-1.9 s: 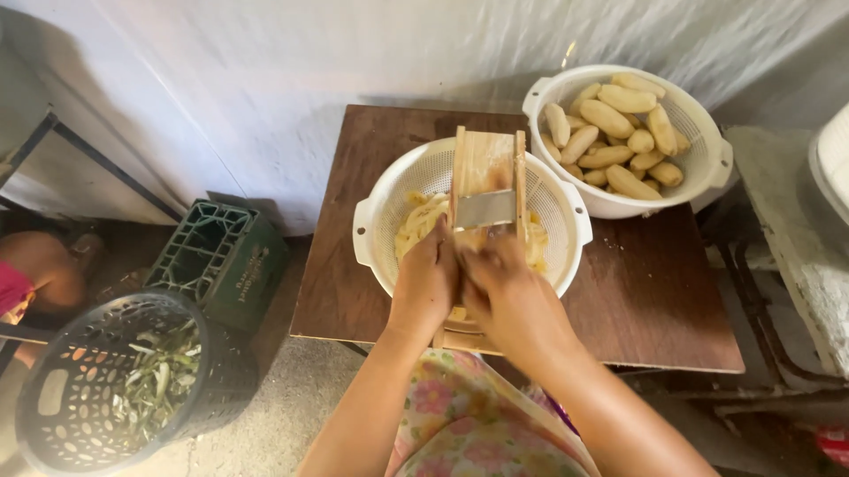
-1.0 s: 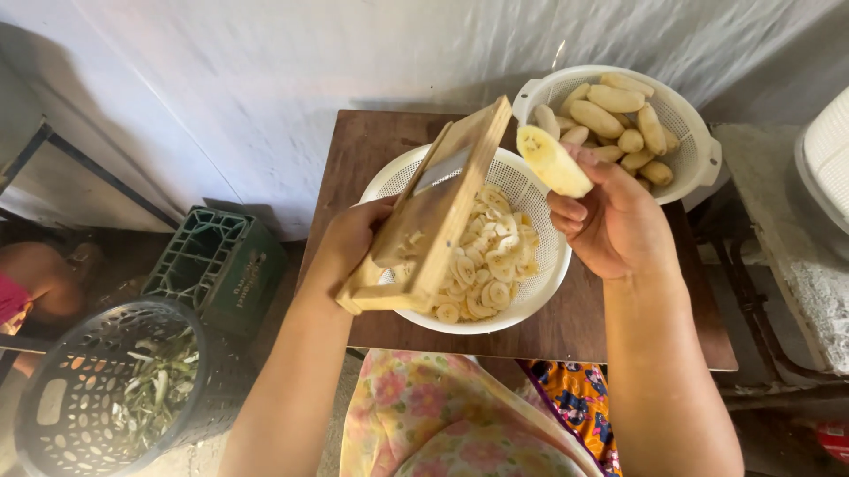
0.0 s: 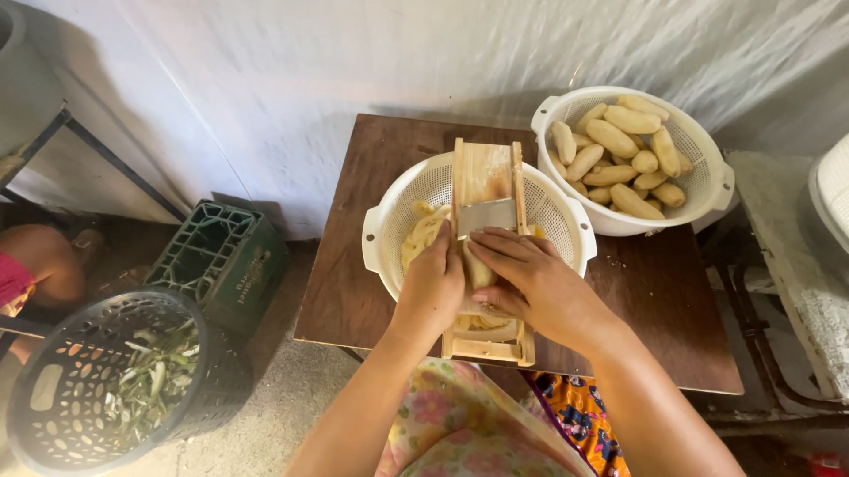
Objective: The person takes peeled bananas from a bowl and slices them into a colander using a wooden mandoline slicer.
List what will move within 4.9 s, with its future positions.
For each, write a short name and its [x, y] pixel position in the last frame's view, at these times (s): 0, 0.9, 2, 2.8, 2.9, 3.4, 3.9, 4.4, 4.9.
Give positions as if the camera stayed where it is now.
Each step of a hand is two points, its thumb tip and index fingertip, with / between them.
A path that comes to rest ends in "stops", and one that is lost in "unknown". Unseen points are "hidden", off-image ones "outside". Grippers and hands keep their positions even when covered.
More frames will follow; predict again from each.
partly sliced peeled banana: [478, 265] [477, 195] [483, 206] [483, 266] [485, 219] [484, 244] [482, 264] [481, 271] [485, 272]
left hand: [451, 248]/[448, 218] [445, 248]/[448, 223] [448, 249]/[454, 227] [456, 247]/[462, 223] [461, 243]/[468, 241] [460, 253]/[467, 241] [456, 253]/[462, 231] stops
right hand: [477, 300]/[475, 245] [471, 222]/[472, 181] [476, 227]/[476, 184] [481, 292]/[476, 243] [482, 243]/[482, 200] [484, 265]/[480, 221] [481, 286]/[477, 238] [482, 296]/[478, 252] [485, 297]/[482, 252]

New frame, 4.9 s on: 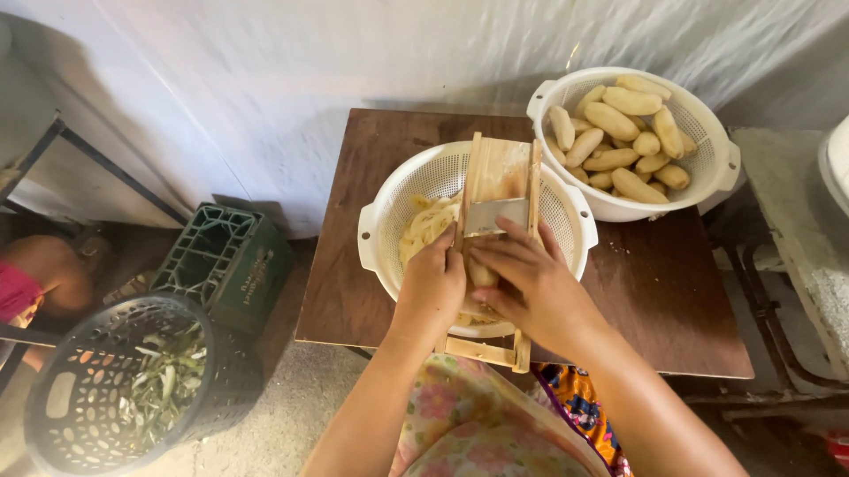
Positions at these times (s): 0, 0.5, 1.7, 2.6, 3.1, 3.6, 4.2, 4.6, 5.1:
wooden mandoline slicer: [495, 242] [465, 243] [441, 233] [498, 246] [495, 254] [495, 251] [498, 256] stops
partly sliced peeled banana: [482, 269] [477, 180] [441, 165] [481, 273] [496, 190] [488, 199] [495, 204] [495, 208] [495, 218]
left hand: [451, 249]/[454, 224] [430, 221]/[438, 213] [392, 209]/[405, 207] [457, 246]/[461, 229] [454, 245]/[461, 234] [455, 247]/[464, 232] [456, 248]/[464, 237] [458, 254]/[465, 254] [458, 258]/[463, 252]
right hand: [483, 294]/[479, 249] [544, 160]/[538, 139] [529, 247]/[520, 238] [485, 295]/[485, 260] [494, 205]/[496, 179] [490, 217]/[487, 189] [492, 218]/[493, 191] [496, 227]/[493, 202] [500, 232]/[493, 208]

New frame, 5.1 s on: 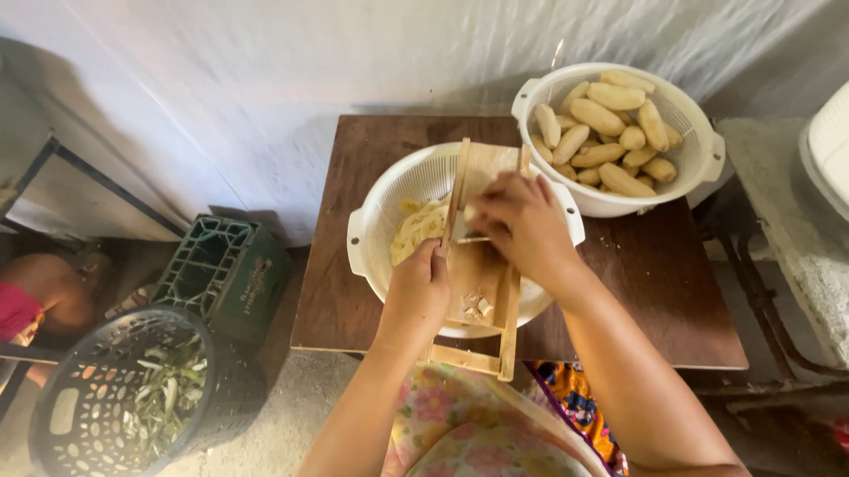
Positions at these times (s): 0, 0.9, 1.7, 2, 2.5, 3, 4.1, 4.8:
partly sliced peeled banana: [472, 212] [459, 272] [462, 195] [455, 257] [464, 239] [464, 198] [477, 219] [471, 208]
right hand: [478, 226]/[470, 202] [463, 287]/[458, 263] [461, 209]/[462, 186] [460, 271]/[452, 242] [465, 251]/[459, 226] [463, 208]/[461, 186] [477, 234]/[478, 209] [472, 217]/[468, 198]

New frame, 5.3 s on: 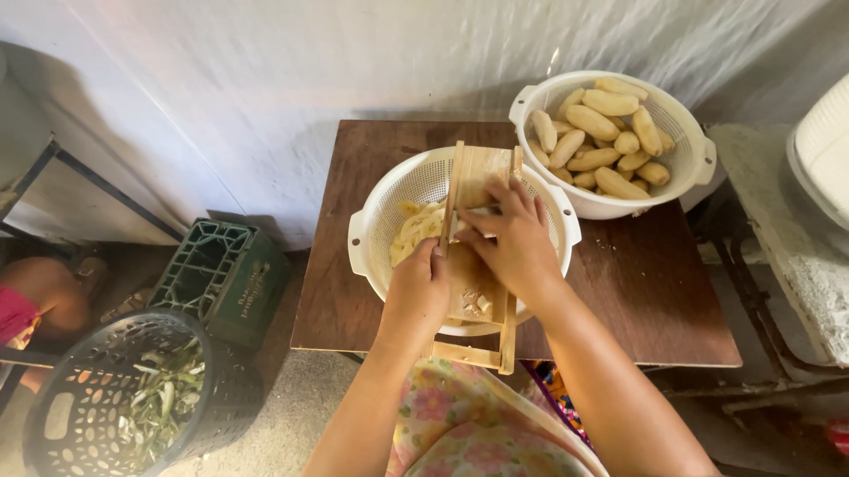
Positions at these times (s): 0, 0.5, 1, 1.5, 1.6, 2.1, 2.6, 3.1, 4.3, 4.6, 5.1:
partly sliced peeled banana: [463, 225] [474, 221] [461, 248] [463, 215] [463, 209] hidden hidden hidden hidden hidden hidden
right hand: [463, 239]/[459, 217] [471, 243]/[471, 219] [469, 258]/[461, 240] [463, 220]/[463, 201] [464, 216]/[464, 200] [467, 255]/[463, 234] [465, 251]/[458, 230] [470, 238]/[464, 219] [470, 264]/[462, 245] [465, 239]/[463, 222] [481, 179]/[483, 158]

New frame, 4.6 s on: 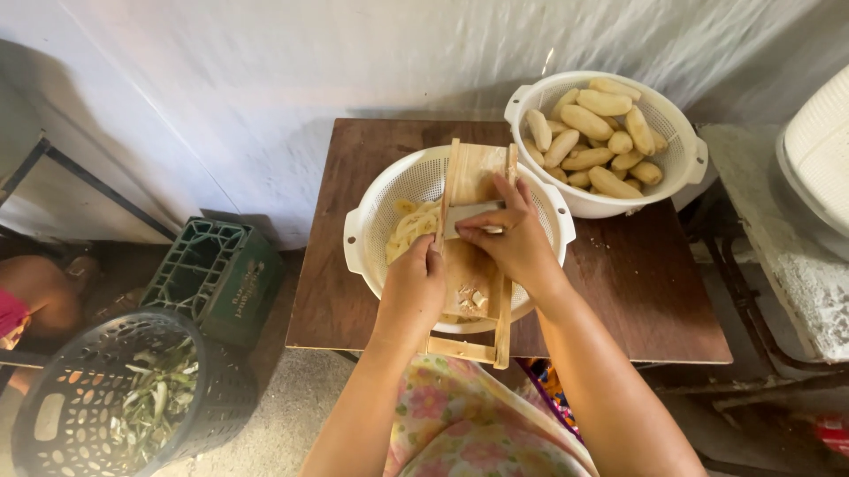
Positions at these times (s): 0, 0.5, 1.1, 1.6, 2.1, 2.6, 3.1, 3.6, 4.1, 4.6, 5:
wooden mandoline slicer: [474, 249] [470, 262] [383, 201] [400, 219] [418, 224] [423, 223] [438, 222] [447, 242] stops
left hand: [432, 250]/[435, 240] [436, 247]/[438, 245] [341, 188]/[349, 195] [358, 202]/[365, 209] [377, 205]/[383, 216] [382, 203]/[391, 211] [403, 210]/[402, 212] [417, 236]/[409, 225] [421, 239]/[411, 223] [419, 237]/[409, 221] [422, 241]/[414, 226]
right hand: [464, 238]/[462, 221] [480, 180]/[482, 158] [481, 228]/[477, 223] [481, 279]/[486, 270] [501, 259]/[509, 253] [516, 263]/[508, 249] [471, 347]/[470, 329] [509, 325]/[499, 305] [587, 191]/[597, 191] [662, 203]/[654, 185] [573, 207]/[584, 181]

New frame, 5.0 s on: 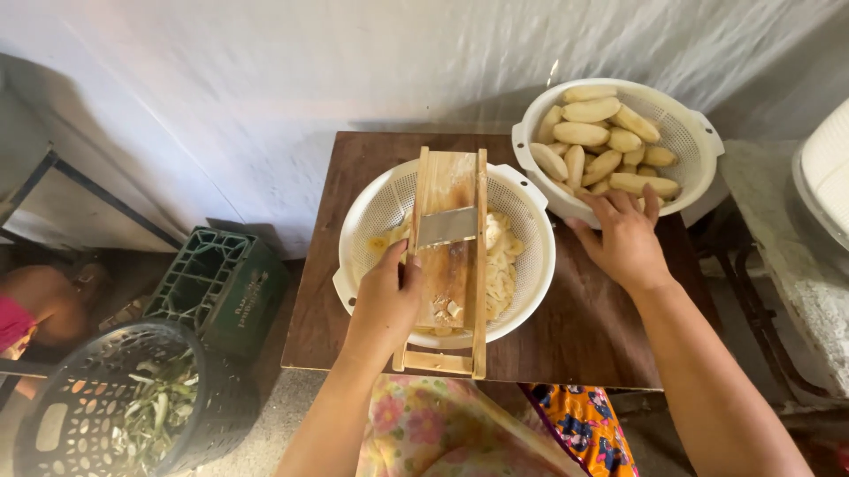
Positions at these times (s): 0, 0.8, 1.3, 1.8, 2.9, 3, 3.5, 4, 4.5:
whole peeled banana: [645, 186] [598, 183] [552, 189] [358, 265] [379, 229] [355, 282] [349, 272] [344, 258] [339, 255]
white colander of peeled bananas: [617, 152] [599, 158] stops
left hand: [416, 261]/[409, 244] [426, 256]/[416, 237] [427, 255]/[418, 236] [422, 254]/[427, 239] [421, 257]/[428, 241] [423, 255]/[433, 242] [422, 259]/[429, 243] stops
right hand: [574, 222]/[585, 195] [595, 200]/[590, 195] [601, 166]/[592, 165] [445, 245]/[442, 216] [445, 212]/[448, 192] [455, 262]/[454, 234] [449, 243]/[452, 222] [447, 236]/[445, 214] [442, 235]/[441, 213]

